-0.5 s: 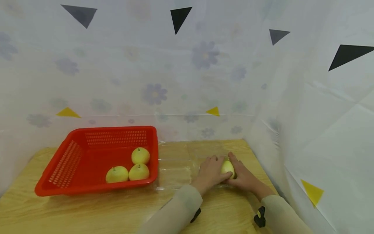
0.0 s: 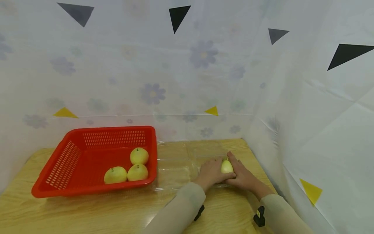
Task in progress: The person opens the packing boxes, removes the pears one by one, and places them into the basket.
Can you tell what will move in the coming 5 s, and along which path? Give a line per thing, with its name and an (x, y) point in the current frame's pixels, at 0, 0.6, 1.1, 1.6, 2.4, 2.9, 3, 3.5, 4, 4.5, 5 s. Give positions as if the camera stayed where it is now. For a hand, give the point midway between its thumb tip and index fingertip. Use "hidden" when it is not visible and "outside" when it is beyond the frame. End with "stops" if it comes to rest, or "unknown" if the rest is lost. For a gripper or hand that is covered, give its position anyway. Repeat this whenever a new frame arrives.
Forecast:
yellow pear: (226, 169) (226, 166) (224, 160) (213, 158) (182, 154) (154, 147) (147, 147) (125, 149) (117, 152) (119, 156) (121, 157)
left hand: (231, 166) (230, 164) (230, 159) (219, 158) (188, 153) (159, 146) (152, 145) (129, 146) (122, 149) (123, 151) (123, 153)

